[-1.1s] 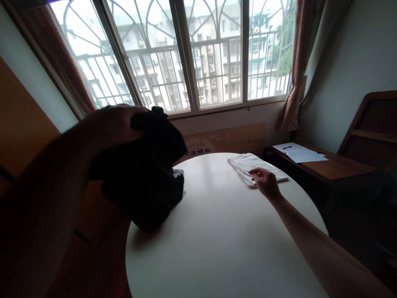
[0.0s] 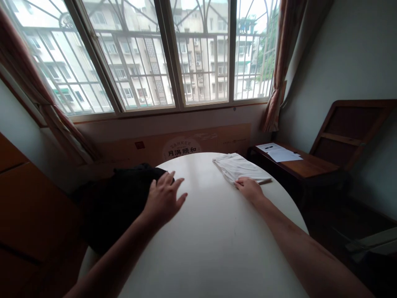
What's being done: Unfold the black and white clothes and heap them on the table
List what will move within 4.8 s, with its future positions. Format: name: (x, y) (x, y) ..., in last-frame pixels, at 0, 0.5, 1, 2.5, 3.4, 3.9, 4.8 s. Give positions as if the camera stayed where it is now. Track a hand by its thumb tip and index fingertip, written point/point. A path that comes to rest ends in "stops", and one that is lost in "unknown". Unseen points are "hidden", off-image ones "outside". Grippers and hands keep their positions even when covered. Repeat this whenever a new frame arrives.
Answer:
white garment: (241, 169) (224, 221) (221, 242) (226, 234) (220, 170) (217, 184) (212, 223)
left hand: (183, 192)/(182, 179) (201, 211)/(202, 202) (204, 220)/(210, 222) (202, 217)/(200, 193) (124, 181)/(122, 184) (131, 186)/(128, 185) (210, 231)/(210, 217)
right hand: (236, 184)/(234, 184) (217, 214)/(212, 218) (217, 201)/(213, 191) (245, 174)/(245, 180) unknown

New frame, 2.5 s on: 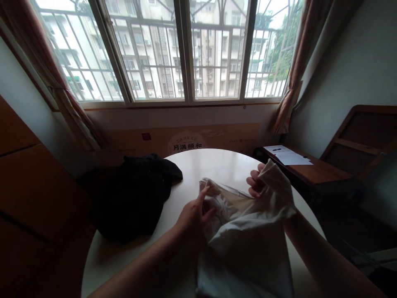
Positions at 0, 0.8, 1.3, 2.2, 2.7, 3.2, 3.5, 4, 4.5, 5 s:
white garment: (243, 232) (236, 165) (242, 177) (223, 219) (130, 125) (135, 167) (137, 169) (125, 169) stops
left hand: (213, 211)/(211, 187) (137, 167)/(135, 170) (144, 172)/(141, 172) (220, 227)/(220, 213) (141, 123)/(116, 113) (149, 153)/(134, 148) (151, 155)/(144, 152) (160, 157)/(154, 152) (209, 202)/(206, 192) (208, 201)/(205, 191)

